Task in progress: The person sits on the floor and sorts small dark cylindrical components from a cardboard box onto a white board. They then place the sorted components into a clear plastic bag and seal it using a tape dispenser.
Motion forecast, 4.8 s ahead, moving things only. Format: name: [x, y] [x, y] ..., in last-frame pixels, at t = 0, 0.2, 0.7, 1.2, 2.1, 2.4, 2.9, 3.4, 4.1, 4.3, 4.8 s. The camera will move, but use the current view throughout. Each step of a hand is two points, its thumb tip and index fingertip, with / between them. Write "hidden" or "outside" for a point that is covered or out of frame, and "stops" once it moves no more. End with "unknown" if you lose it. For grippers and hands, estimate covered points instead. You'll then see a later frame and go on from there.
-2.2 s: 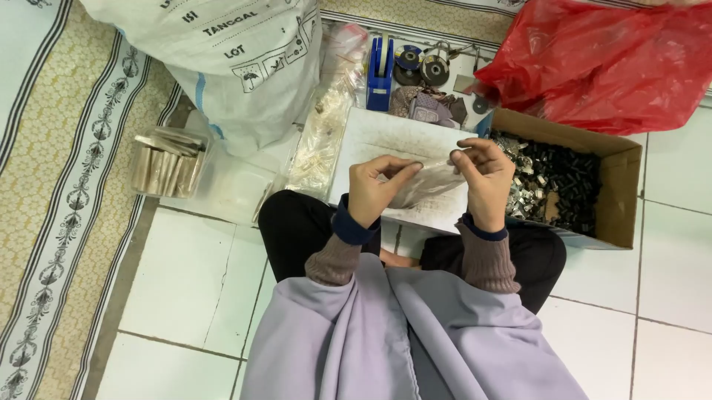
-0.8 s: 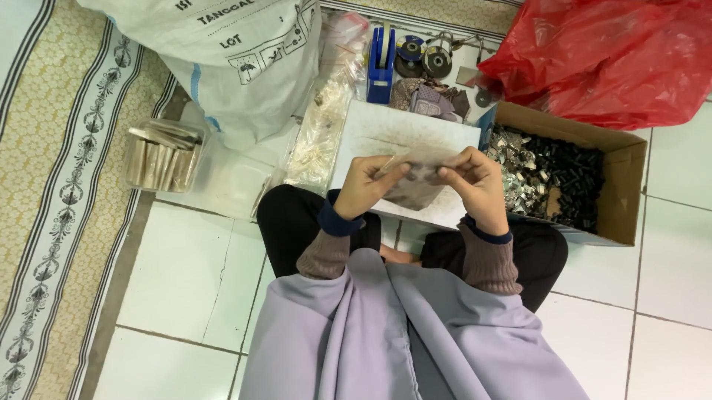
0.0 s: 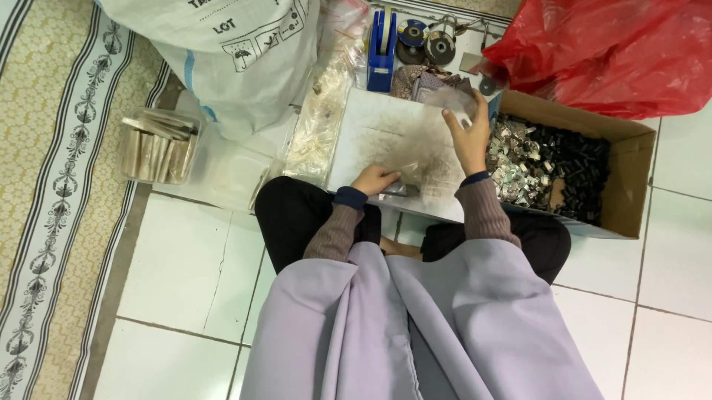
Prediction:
clear plastic bag with small dark components: [421, 153] [416, 154] [409, 158] [407, 158] [407, 154] [408, 157] [408, 157] [406, 164] [405, 165] [404, 164] [410, 163]
left hand: [402, 174]/[396, 181] [400, 173]/[381, 170] [396, 190]/[400, 176] [400, 178]/[393, 175] [403, 167]/[404, 138] [404, 180]/[406, 149] [405, 173]/[404, 140] [407, 144]/[403, 110] [399, 112]/[397, 101] [406, 110]/[408, 105] [418, 123]/[420, 96]
right hand: [445, 110]/[475, 89] [439, 140]/[477, 117] [402, 196]/[400, 176] [405, 187]/[401, 181] [404, 185]/[407, 156] [406, 195]/[408, 163] [408, 162]/[412, 141] [409, 164]/[413, 141] [421, 130]/[426, 107] [421, 127]/[442, 104] [439, 125]/[440, 115]

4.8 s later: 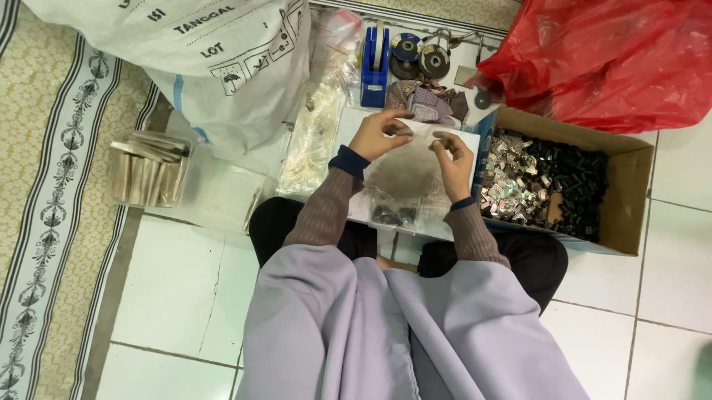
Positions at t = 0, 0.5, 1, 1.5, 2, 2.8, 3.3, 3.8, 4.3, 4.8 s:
clear plastic bag with small dark components: [405, 180] [404, 199] [411, 198] [401, 205] [412, 196] [405, 196] [405, 195] [404, 192] [403, 179] [404, 163]
left hand: [412, 141]/[414, 113] [416, 170]/[414, 117] [413, 181]/[412, 173] [416, 187]/[410, 180] [416, 185]/[407, 178] [395, 164]/[391, 162] [410, 176]/[405, 166] [413, 170]/[410, 144] [417, 144]/[418, 121] [397, 114]/[399, 102]
right hand: [434, 141]/[434, 132] [417, 175]/[419, 155] [440, 155]/[437, 153] [414, 182]/[411, 176] [468, 149]/[462, 148] [439, 178]/[436, 172] [440, 169]/[434, 165] [436, 173]/[438, 162] [436, 149]/[435, 142] [436, 114]/[440, 108]

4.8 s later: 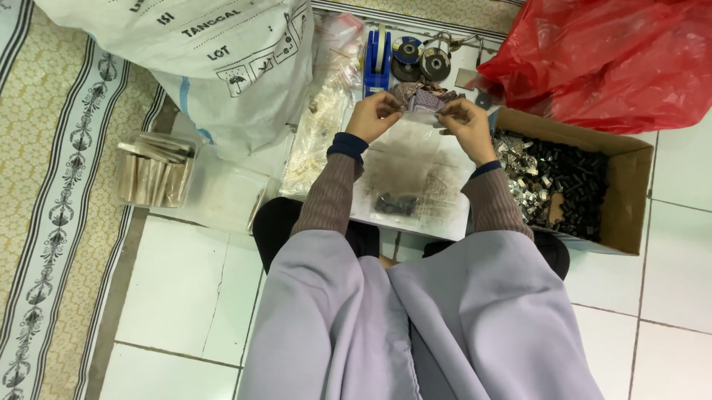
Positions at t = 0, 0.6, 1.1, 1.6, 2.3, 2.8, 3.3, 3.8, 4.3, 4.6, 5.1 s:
clear plastic bag with small dark components: [406, 164] [407, 167] [408, 168] [407, 171] [408, 173] [406, 175] [405, 177] stops
left hand: [399, 115]/[401, 104] [406, 118]/[397, 111] [419, 114]/[412, 110] [413, 129]/[414, 118] [405, 135]/[404, 120] [398, 137]/[404, 129] [398, 141]/[398, 127] [393, 142]/[396, 142] [397, 148]/[397, 137] [392, 153]/[393, 148] [393, 155]/[392, 146]
right hand: [437, 116]/[441, 110] [441, 129]/[437, 122] [442, 131]/[441, 121] [444, 133]/[444, 124] [439, 144]/[436, 136] [439, 149]/[434, 143] [437, 153]/[438, 136] [433, 157]/[430, 151] [431, 155]/[432, 150] [428, 163]/[426, 156] [427, 161]/[431, 156]

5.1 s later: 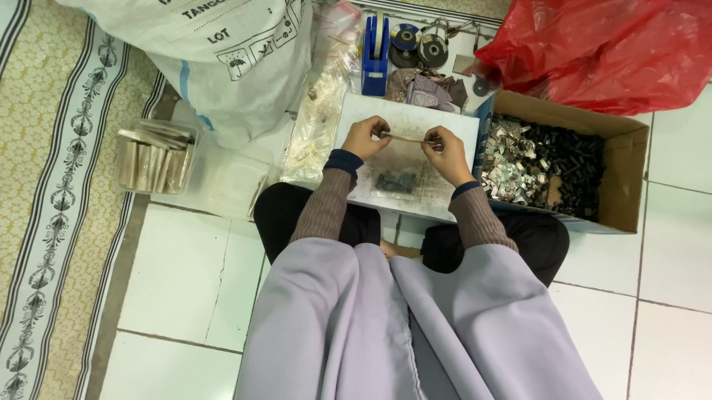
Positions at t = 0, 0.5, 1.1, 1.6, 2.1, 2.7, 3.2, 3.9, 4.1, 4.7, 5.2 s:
left hand: [389, 139]/[388, 130] [394, 148]/[388, 141] [389, 148]/[389, 143] [387, 149]/[386, 142] [385, 154]/[385, 150] [398, 166]/[398, 160] [400, 173]/[399, 152] stops
right hand: [423, 144]/[426, 138] [420, 150]/[421, 143] [414, 155]/[418, 151] [415, 158]/[416, 153] [414, 159]/[413, 151] [416, 160]/[414, 147] [403, 173]/[402, 155] stops

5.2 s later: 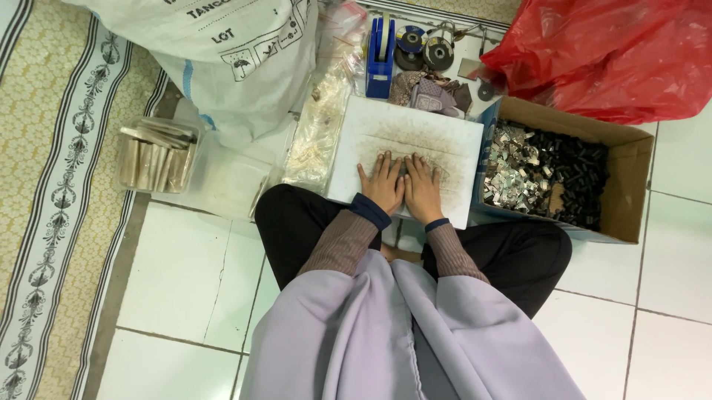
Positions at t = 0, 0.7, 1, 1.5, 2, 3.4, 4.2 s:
clear plastic bag with small dark components: [404, 170] [407, 166] [402, 166] [337, 174] [323, 162] [325, 164] [328, 167]
left hand: [402, 175]/[401, 157] [400, 161]/[399, 147] [393, 167]/[388, 152] [326, 156]/[324, 159] [307, 148]/[312, 159] [313, 144]/[313, 162] [317, 151]/[319, 164]
right hand: [405, 175]/[405, 157] [413, 162]/[415, 155] [419, 156]/[424, 150] [393, 92]/[397, 91] [385, 73]/[392, 77] [379, 104]/[390, 105] [380, 109]/[399, 106]

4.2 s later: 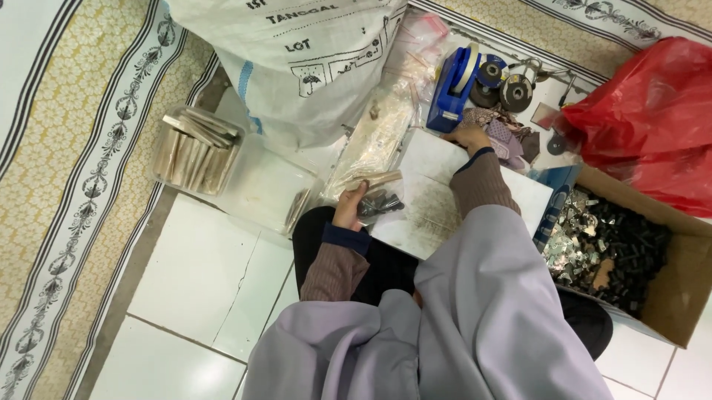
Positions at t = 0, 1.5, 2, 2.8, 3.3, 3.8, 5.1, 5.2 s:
clear plastic bag with small dark components: [377, 194] [428, 235] [437, 238] [451, 256] [449, 264] [464, 276] [413, 249] [391, 246]
left hand: [370, 176]/[367, 187] [422, 233]/[434, 224] [432, 238]/[444, 229] [444, 243]/[450, 241] [469, 267]/[459, 250] [484, 276]/[484, 270] [416, 256]/[411, 240] [394, 250]/[386, 237]
right hand: [438, 135]/[456, 132] [430, 239]/[426, 237] [438, 240]/[433, 239] [476, 261]/[503, 254] [479, 258]/[474, 258] [492, 278]/[486, 269] [423, 253]/[421, 251] [401, 252]/[396, 248]

